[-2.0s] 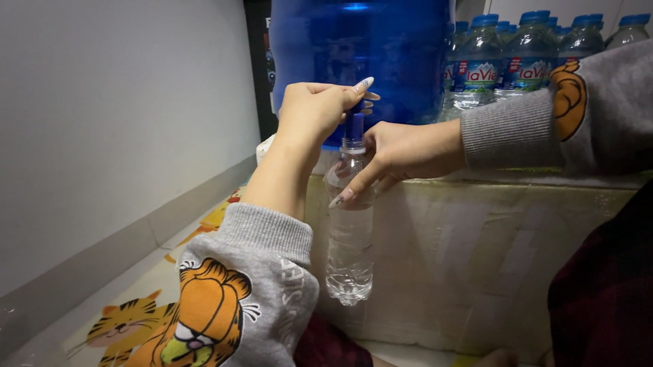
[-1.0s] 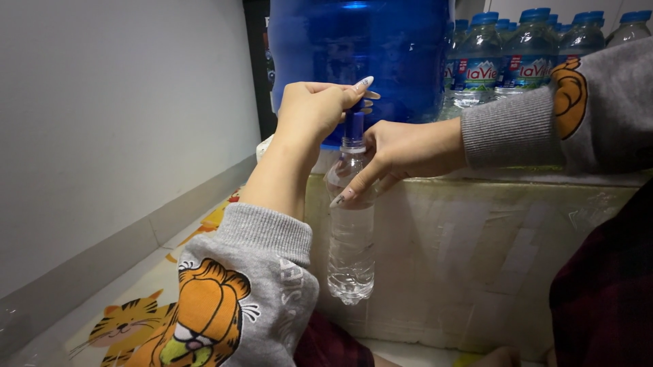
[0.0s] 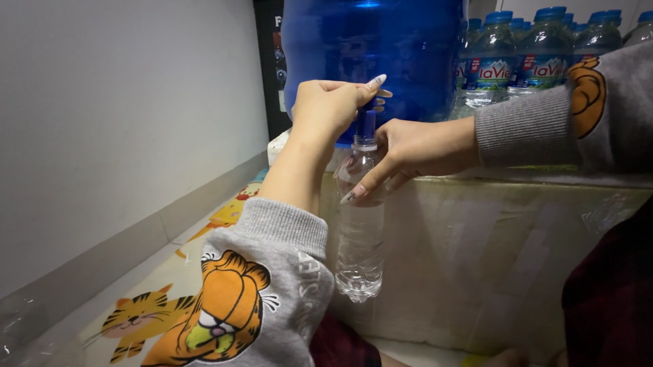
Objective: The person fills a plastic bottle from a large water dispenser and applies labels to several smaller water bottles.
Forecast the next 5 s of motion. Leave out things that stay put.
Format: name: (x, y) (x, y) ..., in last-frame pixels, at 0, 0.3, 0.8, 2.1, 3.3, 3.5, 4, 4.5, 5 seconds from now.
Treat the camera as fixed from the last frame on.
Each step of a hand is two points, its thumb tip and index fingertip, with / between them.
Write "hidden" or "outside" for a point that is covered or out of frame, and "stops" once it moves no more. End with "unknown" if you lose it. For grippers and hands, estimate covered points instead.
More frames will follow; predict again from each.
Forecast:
right hand: (344, 209)/(350, 180) (345, 204)/(353, 175) (352, 201)/(352, 172) (345, 202)/(349, 174) (355, 199)/(338, 186) (359, 206)/(336, 188) (359, 208)/(337, 190) (357, 204)/(337, 189) (358, 200)/(344, 190)

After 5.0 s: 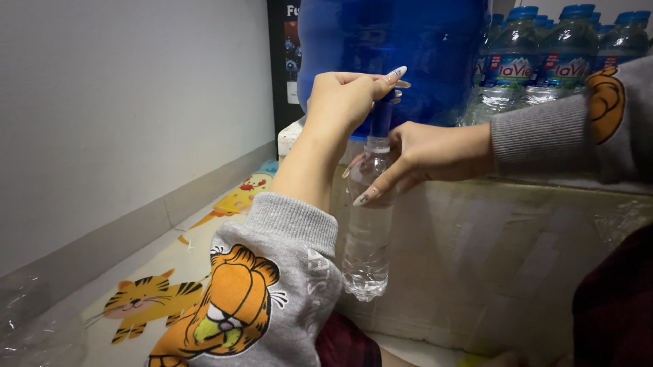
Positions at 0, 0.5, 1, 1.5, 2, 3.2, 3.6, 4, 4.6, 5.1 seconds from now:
right hand: (369, 195)/(355, 184) (371, 185)/(364, 176) (361, 190)/(361, 164) (363, 192)/(362, 166) (359, 196)/(359, 168) (370, 181)/(353, 170) (353, 191)/(357, 165) (361, 195)/(363, 167) (356, 201)/(361, 172) (354, 198)/(360, 171)

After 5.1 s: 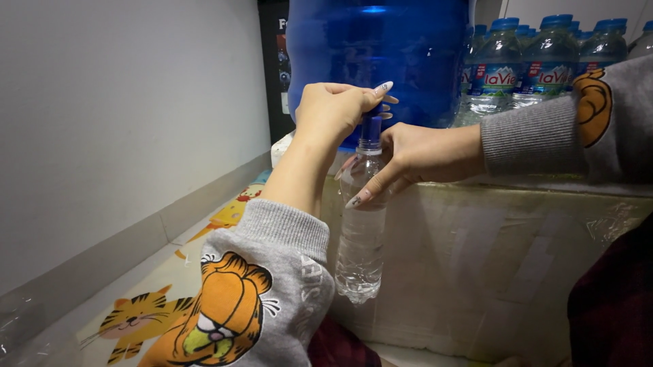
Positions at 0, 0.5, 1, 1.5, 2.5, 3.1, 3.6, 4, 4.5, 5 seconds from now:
right hand: (345, 209)/(351, 182) (347, 208)/(352, 181) (361, 198)/(362, 172) (351, 212)/(352, 183) (355, 206)/(358, 178) (348, 211)/(349, 183) (351, 210)/(354, 180) (355, 207)/(357, 179) (351, 210)/(355, 182) (357, 206)/(359, 179)

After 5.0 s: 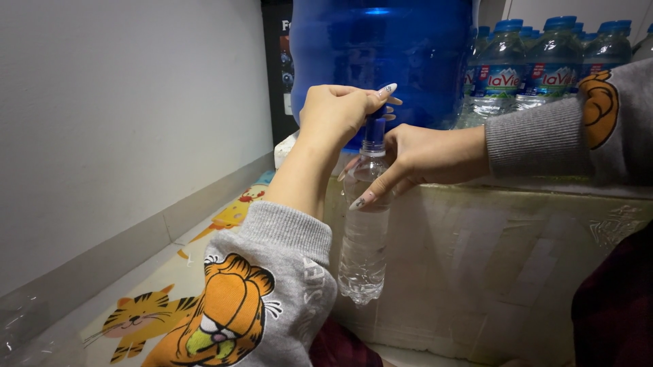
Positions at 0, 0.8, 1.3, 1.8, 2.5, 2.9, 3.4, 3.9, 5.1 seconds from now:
right hand: (359, 207)/(361, 180) (357, 208)/(359, 179) (378, 191)/(378, 168) (368, 202)/(370, 175) (355, 212)/(356, 183) (367, 205)/(369, 176) (358, 209)/(360, 180) (355, 209)/(355, 181) (356, 208)/(353, 181)

